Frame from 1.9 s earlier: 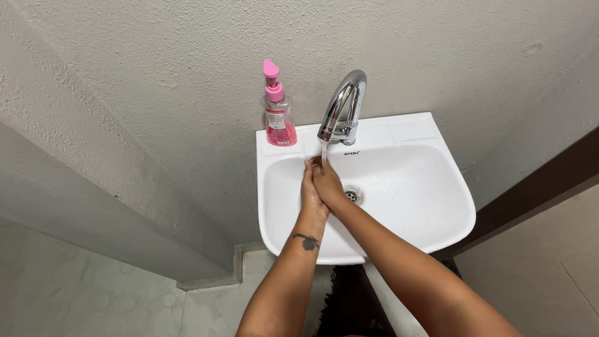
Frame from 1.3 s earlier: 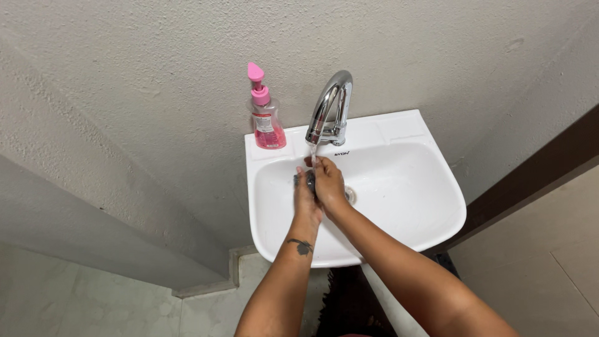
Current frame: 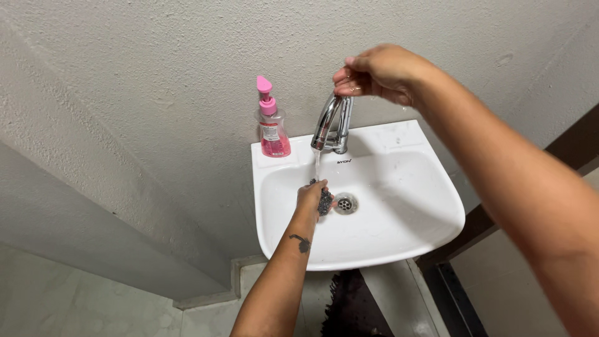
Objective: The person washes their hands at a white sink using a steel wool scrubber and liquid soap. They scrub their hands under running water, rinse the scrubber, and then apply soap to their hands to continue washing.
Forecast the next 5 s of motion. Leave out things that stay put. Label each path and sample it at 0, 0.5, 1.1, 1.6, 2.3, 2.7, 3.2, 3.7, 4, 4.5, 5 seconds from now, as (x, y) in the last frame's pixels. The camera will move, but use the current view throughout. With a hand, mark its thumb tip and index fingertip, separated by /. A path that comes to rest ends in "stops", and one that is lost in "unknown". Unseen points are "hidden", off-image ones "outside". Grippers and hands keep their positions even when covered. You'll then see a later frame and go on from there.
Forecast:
steel wool scrubber: (324, 200) (321, 202) (320, 202) (321, 207) (321, 205) (320, 189) (326, 192) (323, 197) (318, 200) (323, 198) (324, 199)
right hand: (352, 57)/(342, 78) (301, 135)/(326, 136) (305, 136)/(331, 137) (322, 179)/(331, 175) (305, 162)/(301, 171) (325, 155)/(322, 155) (351, 76)/(339, 93) (310, 137)/(323, 133) (333, 162)/(320, 148) (332, 160)/(319, 142) (324, 140)/(329, 136)

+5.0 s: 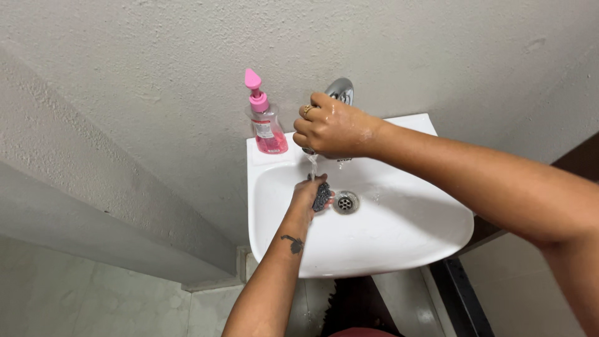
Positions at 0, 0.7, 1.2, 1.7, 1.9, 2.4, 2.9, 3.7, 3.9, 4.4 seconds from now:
steel wool scrubber: (321, 196) (312, 200) (305, 200) (311, 199) (318, 192) (320, 190) (319, 193) (313, 201) (311, 204) (310, 206)
left hand: (325, 175)/(326, 183) (312, 181)/(315, 188) (306, 180)/(302, 188) (316, 173)/(316, 173) (321, 188)/(321, 175) (330, 180)/(325, 178) (331, 174)/(326, 181) (314, 181)/(317, 188) (310, 182)/(314, 187) (309, 181)/(311, 183)
right hand: (311, 139)/(317, 136) (336, 129)/(339, 124) (311, 167)/(303, 167) (318, 164)/(314, 160) (361, 114)/(349, 108) (327, 44)/(330, 65) (300, 93)/(322, 101) (320, 161)/(312, 160) (303, 156)/(295, 156) (295, 160)/(295, 163)

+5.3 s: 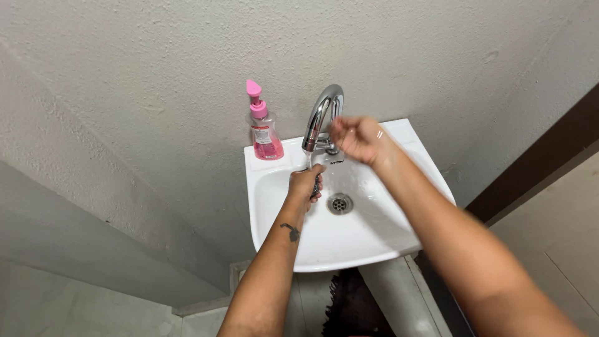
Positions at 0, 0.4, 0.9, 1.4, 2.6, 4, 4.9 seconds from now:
steel wool scrubber: (316, 187) (320, 185) (319, 195) (318, 199) (308, 199) (307, 205) (320, 201)
left hand: (325, 167)/(319, 179) (327, 160)/(324, 173) (327, 172)/(326, 184) (325, 181)/(323, 187) (312, 182)/(312, 184) (303, 185)/(305, 185) (320, 189)/(325, 188)
right hand: (341, 119)/(336, 120) (327, 46)/(325, 70) (303, 79)/(322, 101) (345, 115)/(330, 126) (327, 109)/(317, 113) (307, 172)/(302, 173) (354, 112)/(348, 121)

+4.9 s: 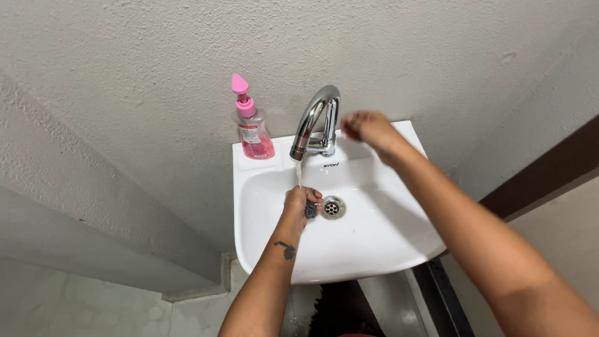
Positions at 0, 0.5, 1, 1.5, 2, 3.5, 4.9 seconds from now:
steel wool scrubber: (310, 208) (302, 212) (312, 206) (314, 212) (345, 200) (308, 215) (288, 225)
left hand: (311, 195)/(315, 194) (293, 179)/(304, 188) (317, 187)/(321, 194) (322, 193)/(323, 202) (351, 182)/(351, 189) (313, 191)/(314, 202) (285, 208)/(283, 201)
right hand: (349, 116)/(343, 125) (300, 175)/(295, 174) (347, 153)/(338, 151) (391, 141)/(400, 129) (378, 132)/(401, 117) (354, 169)/(365, 149) (297, 180)/(293, 180)

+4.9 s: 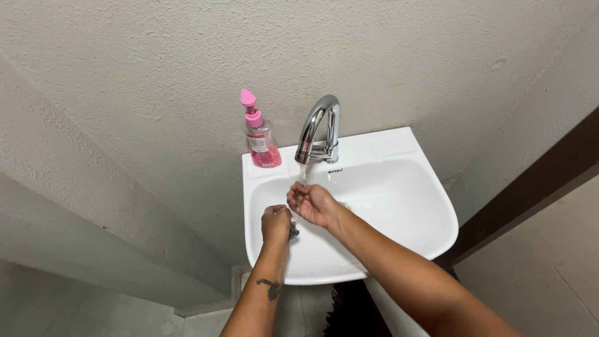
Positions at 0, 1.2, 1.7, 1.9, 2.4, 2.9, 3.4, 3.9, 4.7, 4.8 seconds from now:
steel wool scrubber: (292, 229) (309, 223) (295, 217) (292, 217) (288, 216) (298, 214) (289, 213) (298, 212) (286, 207) (287, 210)
left hand: (288, 213)/(286, 207) (308, 210)/(308, 208) (296, 210)/(292, 201) (292, 209)/(288, 202) (287, 206)/(282, 199) (297, 204)/(282, 197) (285, 204)/(276, 196) (295, 200)/(290, 194) (281, 201)/(280, 188) (281, 202)/(281, 188)
right hand: (299, 186)/(296, 187) (395, 222)/(406, 190) (312, 175)/(304, 178) (303, 165)/(299, 164) (334, 270)/(332, 260) (348, 208)/(354, 197) (298, 185)/(301, 192) (372, 256)/(377, 244) (313, 184)/(302, 185) (309, 179)/(298, 180)

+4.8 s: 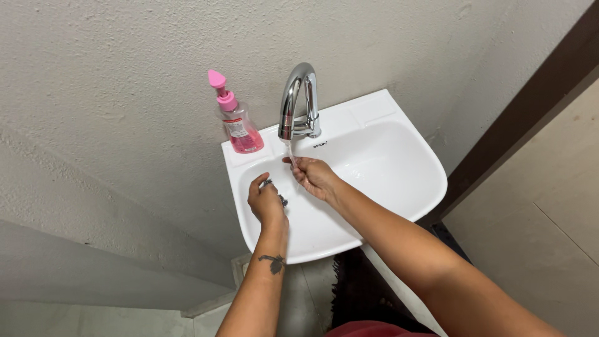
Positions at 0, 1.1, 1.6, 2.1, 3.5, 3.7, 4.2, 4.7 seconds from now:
steel wool scrubber: (278, 196) (293, 154) (330, 158) (356, 161) (356, 168) (358, 172) (350, 175) (349, 178)
chrome swivel faucet spout: (292, 90) (317, 95) (340, 71) stops
left hand: (271, 188)/(269, 175) (322, 132)/(323, 130) (381, 103)/(368, 109) (361, 148)/(358, 139) (356, 144)/(364, 152) (353, 145)/(362, 148) (353, 156)/(356, 161) (353, 161)/(356, 163)
right hand: (296, 162)/(285, 164) (324, 170)/(315, 174) (361, 146)/(359, 145) (372, 116)/(369, 115) (364, 126)/(364, 120) (359, 128)/(350, 125) (357, 120)/(343, 119) (352, 122)/(346, 139)

